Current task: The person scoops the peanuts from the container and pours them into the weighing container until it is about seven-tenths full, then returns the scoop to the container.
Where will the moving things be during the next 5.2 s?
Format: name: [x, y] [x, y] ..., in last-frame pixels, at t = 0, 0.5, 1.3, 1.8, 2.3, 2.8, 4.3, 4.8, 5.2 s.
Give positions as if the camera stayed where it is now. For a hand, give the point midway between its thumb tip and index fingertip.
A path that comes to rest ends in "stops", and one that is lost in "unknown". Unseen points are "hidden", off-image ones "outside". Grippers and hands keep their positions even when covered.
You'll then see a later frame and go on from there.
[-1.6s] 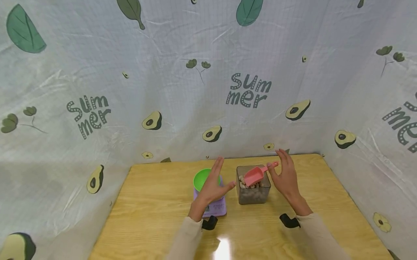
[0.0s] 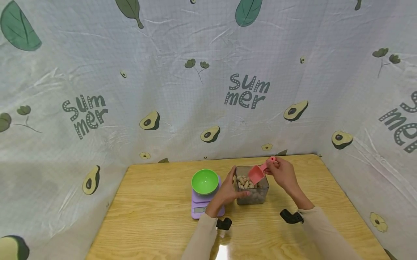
pink plastic scoop: [259, 171] [257, 173] [251, 177] [257, 174] [257, 175] [258, 173] [234, 166] [223, 169] [216, 171]
left hand: [239, 178] [240, 178] [241, 177] [241, 177] [240, 178] [239, 177] [202, 181] stops
right hand: [264, 161] [257, 167] [252, 170] [261, 166] [265, 167] [268, 167] [244, 161] [230, 162] [216, 166]

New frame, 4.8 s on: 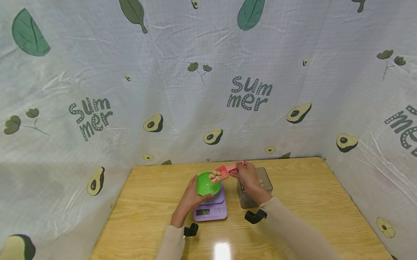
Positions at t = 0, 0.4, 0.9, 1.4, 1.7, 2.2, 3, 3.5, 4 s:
pink plastic scoop: [225, 171] [218, 172] [235, 167] [253, 165] [261, 164] [262, 172] [258, 177] stops
left hand: [202, 184] [202, 184] [201, 179] [216, 173] [231, 174] [242, 178] stops
right hand: [232, 164] [218, 168] [245, 160] [264, 160] [273, 158] [267, 165] [258, 169] stops

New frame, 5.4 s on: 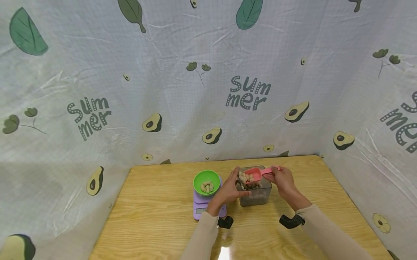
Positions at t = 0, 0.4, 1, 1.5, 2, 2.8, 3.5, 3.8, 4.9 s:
pink plastic scoop: [257, 173] [261, 172] [258, 166] [244, 163] [229, 167] [218, 169] [253, 165] [261, 168] [260, 179]
left hand: [242, 178] [242, 178] [233, 170] [214, 170] [203, 180] [201, 183] [218, 174] [238, 176] [243, 179]
right hand: [268, 167] [273, 167] [271, 161] [256, 158] [240, 160] [220, 164] [264, 160] [266, 161] [261, 170]

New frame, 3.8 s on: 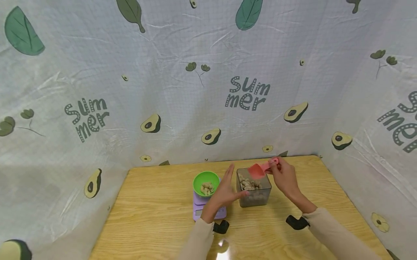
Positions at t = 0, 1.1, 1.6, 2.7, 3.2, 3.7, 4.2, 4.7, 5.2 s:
pink plastic scoop: [261, 169] [260, 179] [257, 179] [260, 176] [263, 172] [257, 167] [240, 165] [227, 167] [215, 172]
left hand: [238, 177] [243, 180] [243, 179] [242, 179] [241, 179] [227, 173] [208, 172] [200, 183] [200, 184]
right hand: [266, 162] [261, 171] [264, 169] [273, 169] [277, 167] [270, 161] [253, 159] [238, 158] [219, 161]

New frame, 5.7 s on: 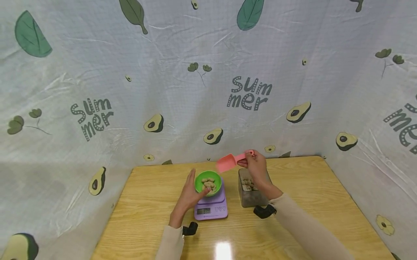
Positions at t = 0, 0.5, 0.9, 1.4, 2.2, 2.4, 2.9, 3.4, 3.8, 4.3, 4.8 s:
pink plastic scoop: [231, 162] [259, 165] [260, 171] [256, 177] [262, 176] [262, 175] [265, 171] [254, 164] [237, 164] [223, 170] [218, 168]
left hand: [199, 178] [228, 173] [242, 179] [243, 180] [243, 180] [243, 180] [241, 178] [225, 172] [209, 172] [201, 182] [201, 184]
right hand: [241, 153] [271, 158] [263, 162] [255, 168] [271, 168] [272, 168] [277, 165] [266, 158] [249, 157] [232, 161] [217, 164]

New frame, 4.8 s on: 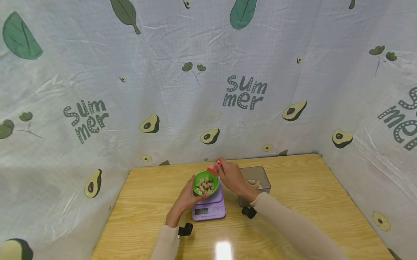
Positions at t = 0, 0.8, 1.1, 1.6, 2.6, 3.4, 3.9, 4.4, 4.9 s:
pink plastic scoop: [214, 168] [258, 164] [260, 170] [254, 175] [256, 177] [254, 177] [250, 180] [254, 177] [258, 175]
left hand: [198, 184] [216, 172] [236, 175] [241, 178] stops
right hand: [214, 164] [266, 156] [262, 162] [250, 170] [260, 168] [262, 168] [254, 169] [262, 167] [271, 168]

